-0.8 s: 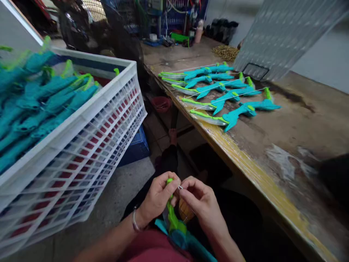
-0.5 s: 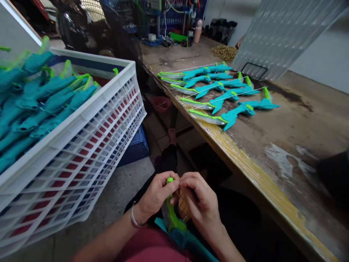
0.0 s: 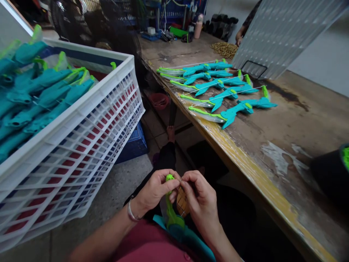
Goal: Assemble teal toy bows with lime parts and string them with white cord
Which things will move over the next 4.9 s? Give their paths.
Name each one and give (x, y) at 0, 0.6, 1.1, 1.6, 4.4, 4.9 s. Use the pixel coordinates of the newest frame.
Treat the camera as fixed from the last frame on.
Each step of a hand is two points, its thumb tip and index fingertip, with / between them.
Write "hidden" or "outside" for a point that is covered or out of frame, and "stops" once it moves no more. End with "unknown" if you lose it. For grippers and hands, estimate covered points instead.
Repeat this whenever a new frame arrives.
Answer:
white cord: (180, 191) (175, 192) (181, 182) (179, 188) hidden hidden

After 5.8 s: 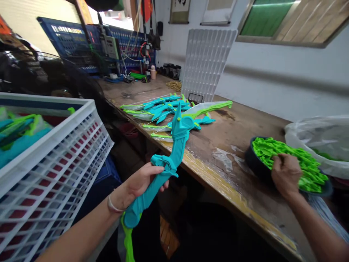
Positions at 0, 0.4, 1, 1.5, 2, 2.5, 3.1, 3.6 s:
teal toy bow with lime limbs: (164, 166) (161, 164) (164, 174) (164, 222) (162, 231) (160, 246) outside outside
small lime plastic cap: hidden (181, 173) (173, 184) (168, 226) (164, 233) (163, 251) outside hidden
left hand: (166, 165)/(170, 172) (165, 166)/(165, 165) (167, 185)/(168, 180) (166, 233)/(170, 229) (164, 249)/(162, 240) outside/(154, 260) outside outside
right hand: (271, 154)/(266, 156) (185, 174)/(183, 167) (179, 184)/(170, 181) (170, 220)/(166, 221) (165, 230)/(164, 217) (160, 252)/(159, 235) outside/(160, 248) outside/(161, 258)

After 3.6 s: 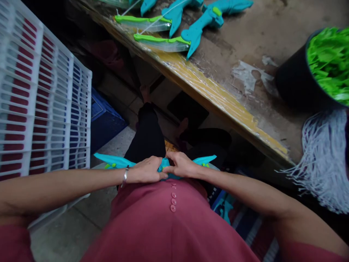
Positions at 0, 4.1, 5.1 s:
teal toy bow with lime limbs: (165, 167) (145, 123) (156, 130)
left hand: (167, 176)/(162, 172) (144, 124)/(148, 130) (162, 131)/(161, 136)
right hand: (164, 171)/(168, 164) (313, 50)/(317, 48) (168, 142)/(159, 137)

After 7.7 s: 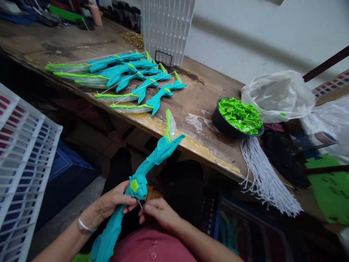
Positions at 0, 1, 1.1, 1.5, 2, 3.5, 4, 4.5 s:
teal toy bow with lime limbs: (136, 188) (134, 217) (137, 211) (140, 206) (138, 207) (150, 169) (155, 169) (160, 182)
small lime plastic cap: (134, 186) (135, 222) (138, 216) (142, 210) (141, 212) (150, 172) (155, 171) (160, 187)
white cord: (141, 206) (199, 179) (209, 176) (193, 162) (192, 165) (184, 178) (171, 164) (152, 144)
left hand: (137, 202)/(139, 197) (129, 230)/(139, 207) (132, 220)/(139, 202) (138, 212)/(141, 199) (136, 212)/(139, 202) (113, 183)/(114, 171) (73, 155)/(86, 157) (56, 169)/(78, 169)
right hand: (143, 206)/(139, 216) (207, 156)/(208, 158) (222, 153)/(223, 155) (198, 141)/(194, 143) (197, 141)/(194, 143) (213, 140)/(213, 140) unknown

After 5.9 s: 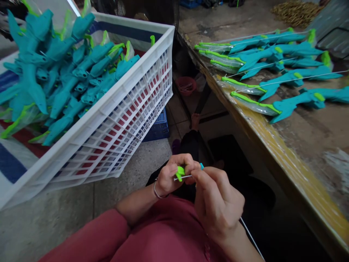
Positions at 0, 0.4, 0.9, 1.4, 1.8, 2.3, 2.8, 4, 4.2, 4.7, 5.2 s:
teal toy bow with lime limbs: (195, 175) (194, 183) (185, 207) (184, 203) (188, 202) (201, 205) (195, 204) (193, 202) (192, 201) (187, 195) (186, 195)
white cord: (188, 176) (242, 212) (233, 200) (195, 164) (194, 170) (194, 171) (196, 177) (195, 179) stops
left hand: (178, 166)/(185, 177) (188, 151)/(196, 162) (190, 158)/(194, 155) (188, 165)/(190, 169) (192, 162)/(192, 167) (194, 163)/(191, 168) (197, 167)/(194, 170) (198, 172)/(198, 172) (198, 172)/(197, 172) (199, 170)/(197, 169) (197, 171)/(195, 171)
right hand: (200, 178)/(191, 172) (193, 167)/(189, 160) (198, 169)/(192, 167) (206, 159)/(204, 159) (196, 167)/(192, 169) (200, 164)/(199, 171) (203, 171)/(194, 173) (205, 174)/(200, 172) (202, 173)/(199, 170) (200, 172)/(198, 171) (200, 174)/(200, 174)

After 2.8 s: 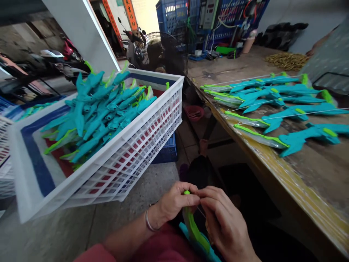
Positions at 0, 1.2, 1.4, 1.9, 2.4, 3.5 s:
teal toy bow with lime limbs: (201, 244) (198, 242) (197, 240) (192, 232) (191, 232) (214, 246)
white cord: (201, 210) (201, 212) (200, 212) (198, 212) (199, 212) (205, 218)
left hand: (202, 199)/(200, 202) (204, 204)/(204, 204) (203, 204)/(203, 205) (205, 203)/(204, 202) (203, 203)/(201, 204) (207, 203)/(201, 209)
right hand: (208, 204)/(199, 205) (210, 207)/(205, 205) (207, 206)/(205, 203) (205, 204)/(204, 203) (206, 207)/(205, 207) (209, 205)/(206, 207)

